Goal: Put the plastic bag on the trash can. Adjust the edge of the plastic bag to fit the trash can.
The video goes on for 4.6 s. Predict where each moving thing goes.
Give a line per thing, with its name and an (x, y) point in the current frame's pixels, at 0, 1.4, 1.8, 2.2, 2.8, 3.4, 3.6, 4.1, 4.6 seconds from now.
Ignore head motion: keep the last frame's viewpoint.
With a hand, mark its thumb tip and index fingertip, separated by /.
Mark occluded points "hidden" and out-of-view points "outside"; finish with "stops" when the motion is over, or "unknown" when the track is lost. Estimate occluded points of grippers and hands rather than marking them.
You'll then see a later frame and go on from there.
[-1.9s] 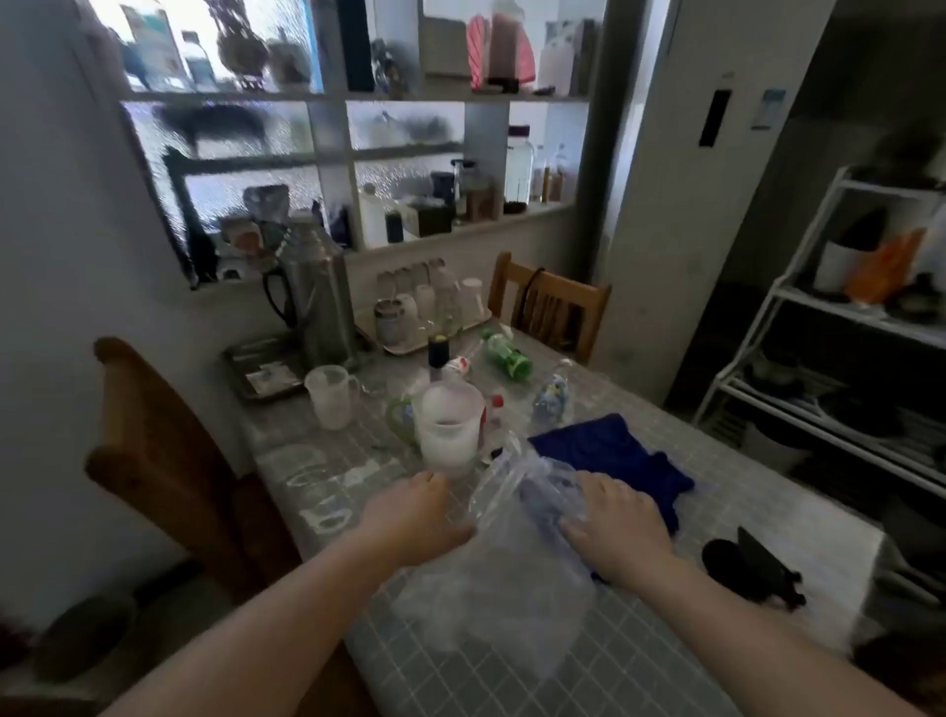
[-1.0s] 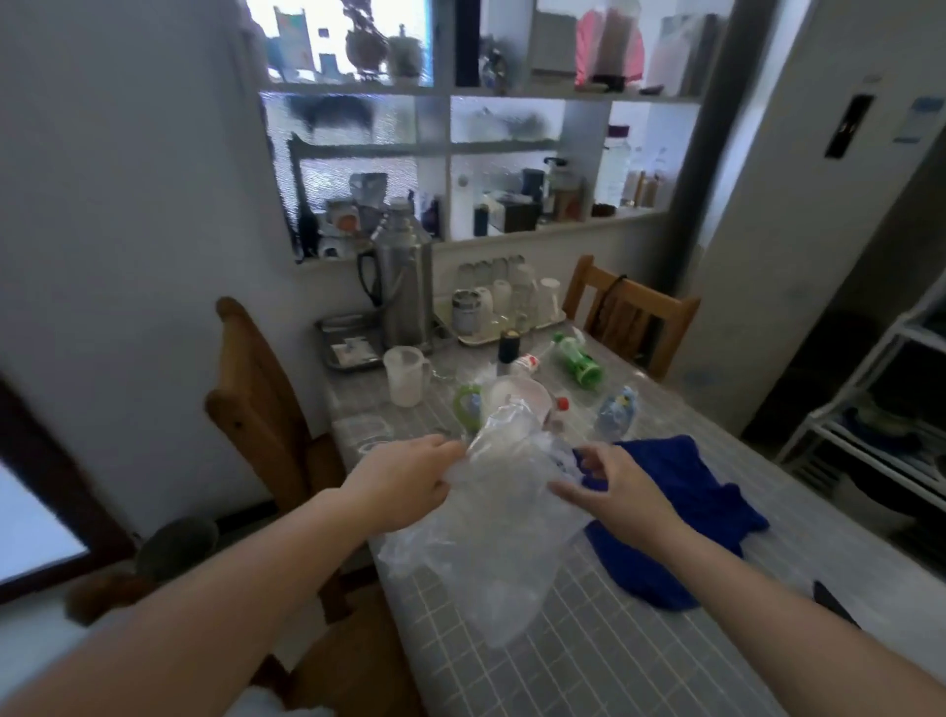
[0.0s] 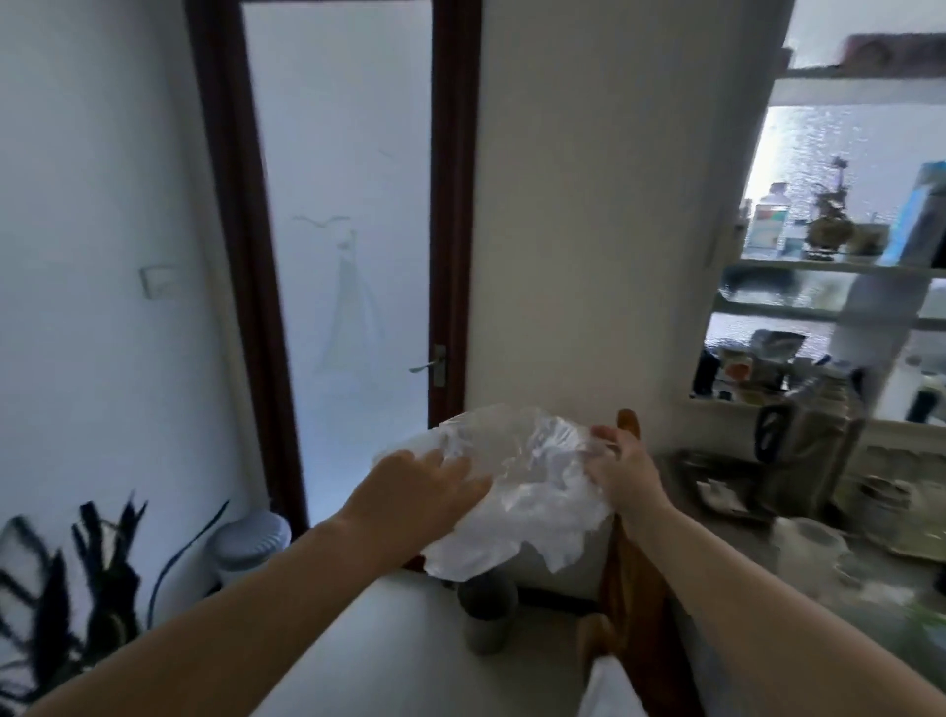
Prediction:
clear plastic bag: (514, 488) (505, 433) (493, 441) (488, 465) (489, 541) (487, 574) stops
left hand: (438, 540)/(475, 478) (458, 408)/(446, 409) (453, 425)/(446, 427) (455, 452)/(449, 455) (454, 527)/(450, 530) (458, 557)/(453, 559) (469, 561)/(461, 561) (466, 570)/(465, 567) (469, 571)/(461, 559)
right hand: (583, 447)/(586, 428) (548, 425)/(552, 439) (531, 438)/(529, 445) (529, 471)/(526, 477) (519, 543)/(515, 550) (518, 578)/(517, 586) (515, 581)/(517, 590) (522, 589)/(511, 581) (509, 589)/(517, 575)

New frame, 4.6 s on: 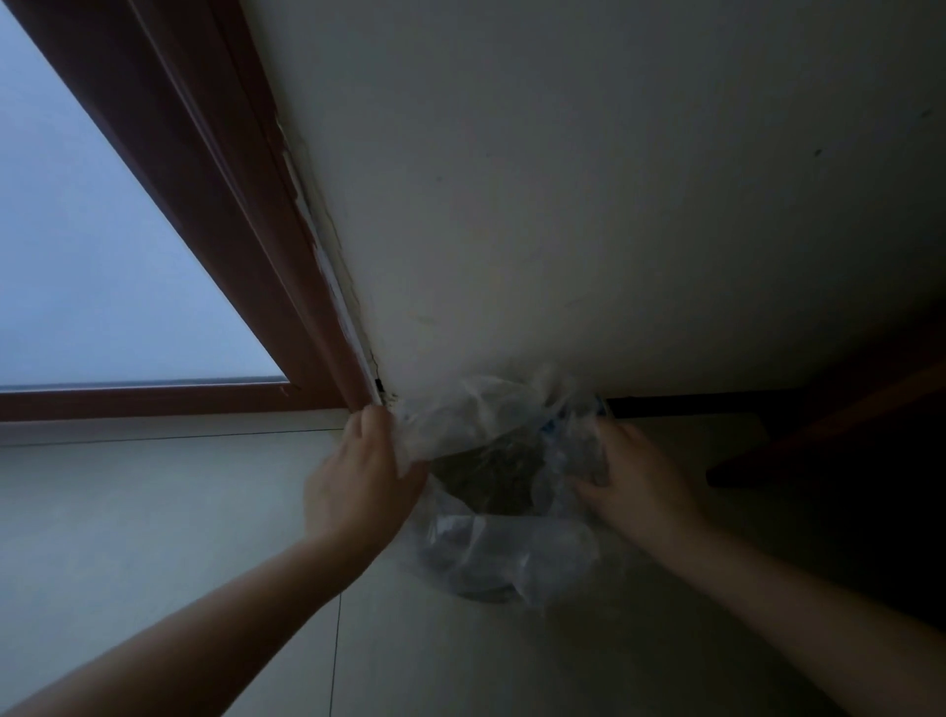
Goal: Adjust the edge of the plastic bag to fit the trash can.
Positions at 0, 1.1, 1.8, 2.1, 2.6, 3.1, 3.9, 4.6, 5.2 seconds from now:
left hand: (420, 450)/(384, 420) (477, 530)/(459, 504) (469, 502)/(483, 486) (426, 434)/(428, 382) (423, 436)/(429, 393) (425, 584)/(440, 535) (403, 582)/(439, 562) (432, 509)/(398, 449) (442, 539)/(402, 431)
right hand: (571, 475)/(584, 422) (530, 530)/(532, 484) (522, 498)/(509, 479) (556, 436)/(537, 385) (557, 448)/(533, 400) (572, 574)/(550, 517) (563, 545)/(562, 557) (559, 523)/(596, 436) (551, 537)/(576, 450)

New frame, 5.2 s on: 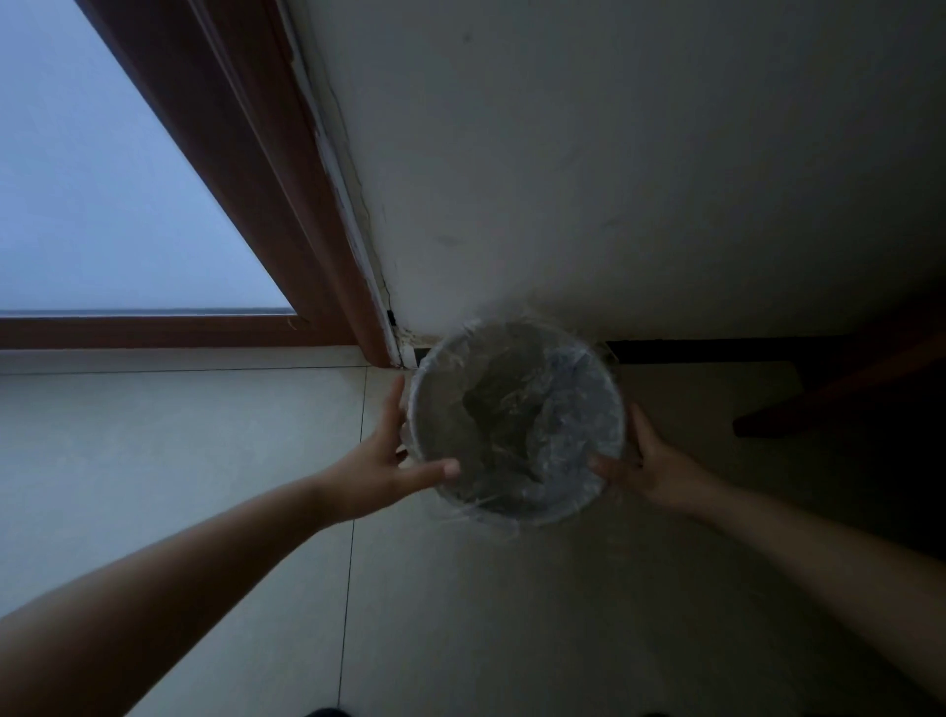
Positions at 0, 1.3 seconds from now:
left hand: (460, 472)/(417, 362) (442, 466)/(419, 317)
right hand: (576, 473)/(603, 387) (595, 472)/(620, 331)

